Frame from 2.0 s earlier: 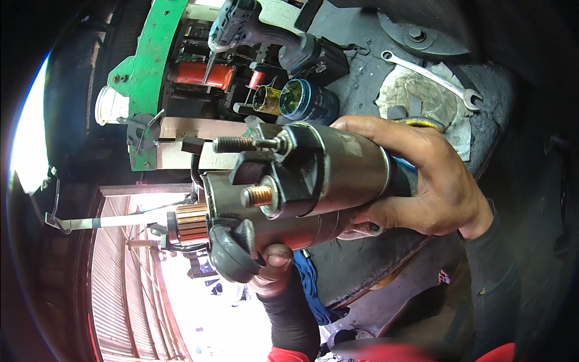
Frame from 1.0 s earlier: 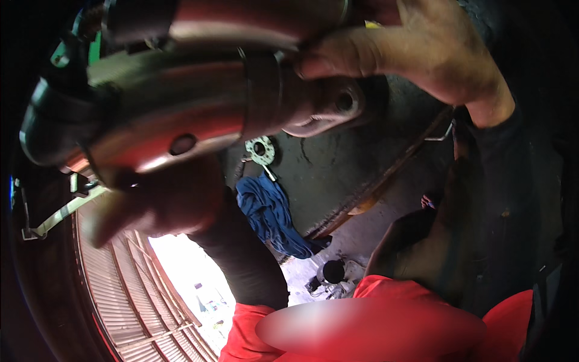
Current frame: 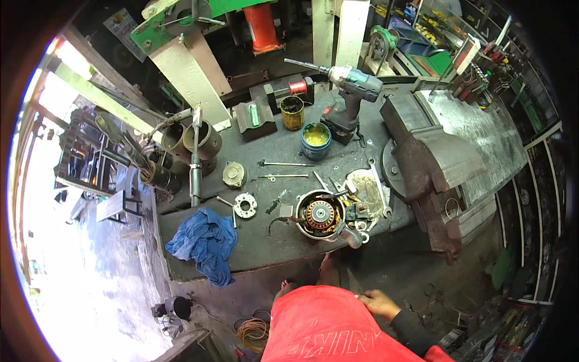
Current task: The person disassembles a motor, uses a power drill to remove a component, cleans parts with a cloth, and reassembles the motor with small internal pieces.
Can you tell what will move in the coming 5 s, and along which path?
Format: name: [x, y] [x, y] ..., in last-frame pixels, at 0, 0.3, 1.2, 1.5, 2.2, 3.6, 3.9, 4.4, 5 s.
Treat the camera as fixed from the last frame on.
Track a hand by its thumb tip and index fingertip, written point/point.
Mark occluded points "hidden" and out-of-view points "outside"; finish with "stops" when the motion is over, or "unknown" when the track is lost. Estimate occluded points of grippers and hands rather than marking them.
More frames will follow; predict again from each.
round brush holder plate: [245, 205] [245, 205] [245, 205] [245, 205] hidden [182, 265] [186, 263] [208, 245] [256, 230]
blue cloth: [204, 242] [204, 242] [204, 242] [204, 242] [204, 242] [204, 242] [194, 250] [213, 244] [224, 245]
left hand: [269, 319]/[268, 319] [277, 305]/[278, 301] [310, 250]/[320, 236] [307, 248]/[301, 225] [263, 207]/[256, 185] [171, 275]/[182, 259] [177, 266]/[185, 255] [195, 254]/[204, 249] [186, 250]/[189, 239]
right hand: [359, 293]/[355, 297] [383, 218]/[380, 196] [342, 189]/[337, 168] [358, 195]/[352, 163] [406, 318]/[364, 294] [226, 258]/[231, 254] [199, 262]/[198, 257] [216, 237]/[211, 228] [264, 218]/[260, 210]

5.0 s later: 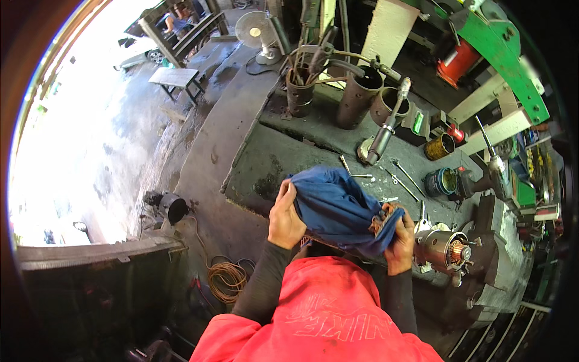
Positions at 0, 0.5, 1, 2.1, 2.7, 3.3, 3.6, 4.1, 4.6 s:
round brush holder plate: [384, 220] [343, 218] hidden [333, 211] [342, 207] [341, 215] [346, 220] [328, 224] [330, 222]
blue cloth: [337, 208] [336, 218] [334, 212] [341, 212] [340, 214] [344, 222] [335, 221] [335, 217] [335, 211]
left hand: [289, 183]/[301, 175] [321, 201]/[338, 201] [325, 200]/[333, 198] [314, 192]/[330, 193] [319, 189]/[334, 189] [319, 194]/[334, 194] [323, 194]/[330, 192] [312, 200]/[325, 197] [316, 200]/[331, 199]
right hand: [398, 216]/[387, 203] [357, 215]/[365, 201] [355, 217]/[361, 206] [339, 229]/[335, 219] [331, 231]/[335, 222] [365, 211]/[367, 204] [347, 222]/[356, 214] [339, 246]/[344, 233] [341, 243]/[338, 231]

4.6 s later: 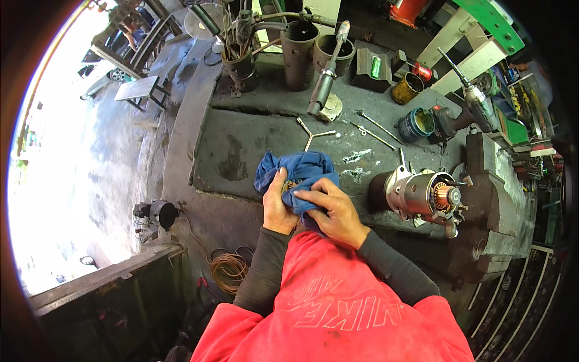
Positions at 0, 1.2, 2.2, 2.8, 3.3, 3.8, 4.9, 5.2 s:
round brush holder plate: [290, 188] [298, 206] [291, 191] [292, 184] [299, 188] [303, 192] [307, 197] [304, 206]
blue cloth: [300, 176] [306, 180] [312, 184] [309, 181] [313, 183] [336, 191] [342, 190] [336, 193]
left hand: [278, 169]/[293, 164] [287, 174]/[298, 172] [275, 166]/[283, 167] [273, 167]/[278, 155] [278, 174]/[283, 160] [289, 175]/[290, 156] [297, 170]/[303, 157] [296, 176]/[305, 169]
right hand: [312, 209]/[304, 196] [336, 197]/[316, 190] [331, 209]/[326, 193] [314, 220]/[305, 199] [317, 223]/[308, 198] [344, 203]/[346, 178] [371, 187]/[362, 171] [353, 197]/[347, 175]

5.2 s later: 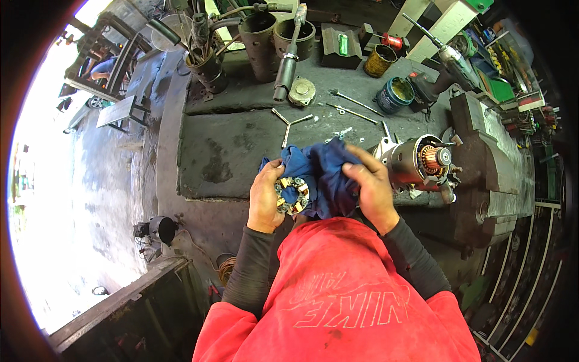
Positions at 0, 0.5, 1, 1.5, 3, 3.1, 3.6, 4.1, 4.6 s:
round brush holder plate: [291, 195] [309, 200] [303, 189] [297, 184] [300, 176] [297, 176] [304, 179] hidden hidden
blue cloth: [321, 176] [301, 175] [324, 179] [307, 182] [316, 189] [317, 187] [299, 184] [300, 179] [300, 180]
left hand: [278, 166]/[287, 158] [300, 175]/[305, 178] [289, 166]/[297, 168] [275, 159]/[284, 154] [289, 179]/[283, 161] [289, 179]/[282, 162] [303, 179]/[287, 164] [313, 183]/[292, 173] [314, 182]/[297, 167]
right hand: [338, 178]/[328, 156] [326, 204]/[312, 196] [345, 183]/[335, 166] [319, 182]/[311, 164] [334, 166]/[326, 160] [335, 166]/[327, 159] [319, 186]/[315, 171] [324, 181]/[318, 170] [326, 191]/[310, 169]

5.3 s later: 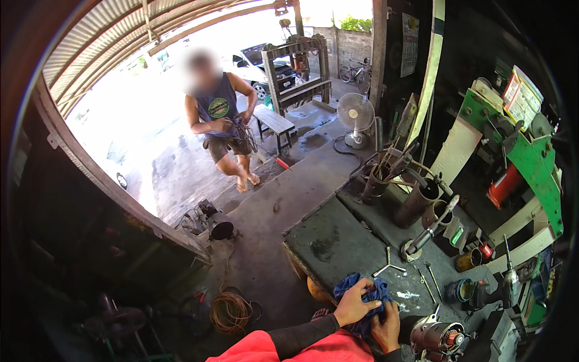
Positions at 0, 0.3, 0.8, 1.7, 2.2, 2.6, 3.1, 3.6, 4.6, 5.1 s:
round brush holder plate: hidden hidden hidden [385, 297] [397, 293] [387, 293] [383, 288] [377, 294] [359, 293] [364, 302]
left hand: [380, 303]/[374, 288] [381, 298]/[376, 285] [384, 290]/[382, 279] [388, 290]/[389, 276] [390, 293]/[391, 279] [380, 293]/[383, 280] [379, 287]/[379, 276] [376, 286]/[376, 277] [353, 274]/[365, 270] [361, 281]/[372, 282]
right hand: [375, 316]/[383, 305] [379, 316]/[387, 307] [381, 316]/[383, 309] [383, 320]/[389, 305] [384, 317]/[389, 305] [379, 317]/[383, 303] [380, 316]/[384, 298] [379, 314]/[380, 299] [384, 303]/[381, 293] [376, 314]/[375, 306]

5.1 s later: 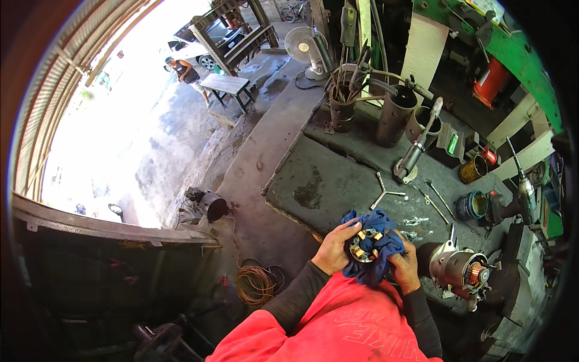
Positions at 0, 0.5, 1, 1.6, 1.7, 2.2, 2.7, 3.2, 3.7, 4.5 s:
round brush holder plate: [366, 245] [366, 232] [374, 231] [394, 244] [395, 245] [384, 239] [447, 239] [481, 269] [500, 274] [481, 270]
blue cloth: [374, 245] [382, 224] [373, 217] [365, 209] stops
left hand: [356, 222]/[370, 220] [347, 217]/[361, 205] [356, 219]/[361, 206] [350, 199]/[351, 191] [366, 213]/[374, 214] [373, 216]/[387, 226] [444, 206]/[448, 214] [492, 239]/[480, 254] [508, 239]/[495, 238] [457, 296]/[492, 249]
right hand: [383, 256]/[380, 246] [400, 225]/[410, 203] [364, 253]/[390, 209] [373, 265]/[413, 227] [374, 265]/[414, 229] [384, 316]/[389, 303] [469, 320]/[495, 293] [463, 302]/[509, 256] [481, 291]/[515, 265] [462, 298]/[506, 249]

